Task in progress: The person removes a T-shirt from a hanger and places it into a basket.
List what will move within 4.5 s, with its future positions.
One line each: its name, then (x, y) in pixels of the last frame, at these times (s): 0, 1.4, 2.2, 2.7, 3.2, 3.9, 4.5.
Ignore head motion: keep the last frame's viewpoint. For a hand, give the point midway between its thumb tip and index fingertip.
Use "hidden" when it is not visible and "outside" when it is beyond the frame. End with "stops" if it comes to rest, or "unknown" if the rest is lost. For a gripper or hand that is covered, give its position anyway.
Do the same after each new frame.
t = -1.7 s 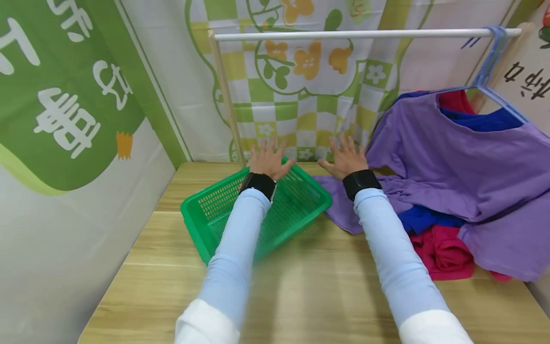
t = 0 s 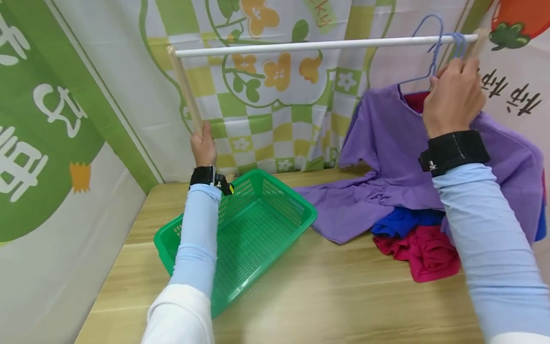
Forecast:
purple T-shirt: (411, 158) (377, 219) (379, 217) (364, 214) (361, 214) (361, 217) (364, 229)
light blue wire hanger: (431, 76) (392, 192) (407, 192) (426, 194) (422, 176) (362, 143) (373, 96)
left hand: (204, 132) (227, 164) (318, 214) (303, 209) (300, 212) (332, 232) (329, 229)
right hand: (430, 72) (375, 196) (388, 190) (415, 190) (416, 174) (359, 136) (359, 67)

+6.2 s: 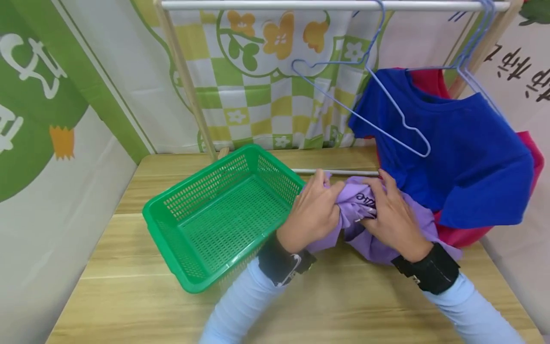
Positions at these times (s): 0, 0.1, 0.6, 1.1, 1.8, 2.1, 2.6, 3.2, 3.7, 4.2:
purple T-shirt: (359, 212) (356, 203) (302, 104) (235, 209) stops
blue T-shirt: (447, 148) (447, 148) (447, 148) (447, 148) (447, 148) (447, 148) (424, 134) (401, 200) (384, 205) (312, 189)
light blue wire hanger: (458, 69) (458, 69) (458, 69) (458, 69) (458, 69) (460, 69) (459, 48) (451, 189) (405, 191) (344, 128)
left hand: (327, 193) (325, 183) (260, 72) unknown
right hand: (351, 198) (355, 188) (318, 71) (261, 162) (432, 86) (453, 81) (458, 51) (442, 191) (398, 195) (341, 132)

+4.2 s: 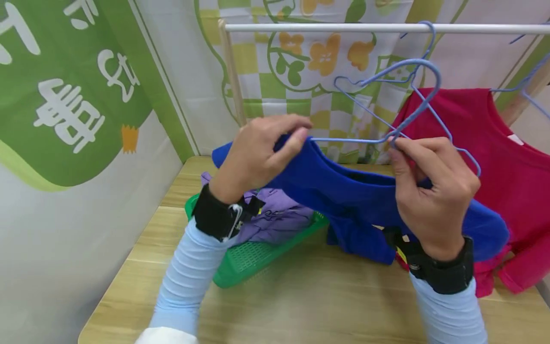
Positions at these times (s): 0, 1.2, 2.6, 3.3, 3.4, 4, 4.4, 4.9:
blue T-shirt: (357, 196) (371, 210) hidden (369, 239) (369, 240) (374, 241) (364, 244) (355, 241)
light blue wire hanger: (388, 143) (414, 185) (338, 181) (388, 82) (379, 87) (386, 96) stops
left hand: (296, 128) (306, 182) unknown
right hand: (385, 147) (403, 178) (335, 166) (378, 67) (374, 74) (366, 163) (357, 237) (358, 239)

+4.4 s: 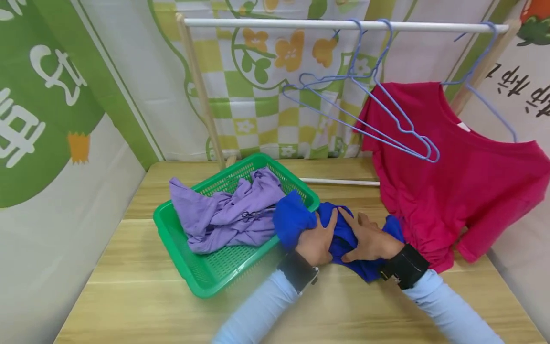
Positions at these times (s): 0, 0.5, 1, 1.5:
blue T-shirt: (339, 237) (330, 235) (321, 148) (249, 200)
left hand: (325, 229) (329, 229) (307, 150) (228, 177)
right hand: (332, 230) (333, 232) (319, 151) (260, 191)

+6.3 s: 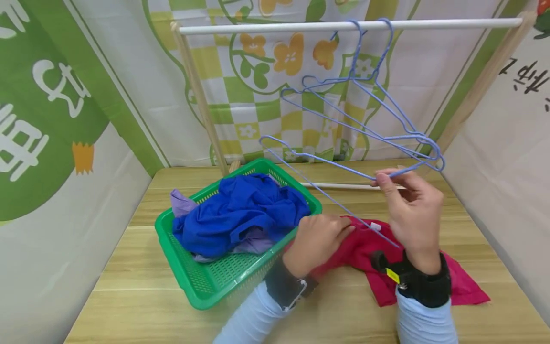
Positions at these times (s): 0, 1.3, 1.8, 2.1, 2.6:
red T-shirt: (374, 253) (380, 258) (376, 255) (366, 251) (342, 230)
light blue wire hanger: (374, 186) (322, 94) stops
left hand: (341, 227) (338, 243) (332, 237) (344, 240) (328, 219)
right hand: (368, 175) (323, 88) (389, 243) (359, 248) (337, 222)

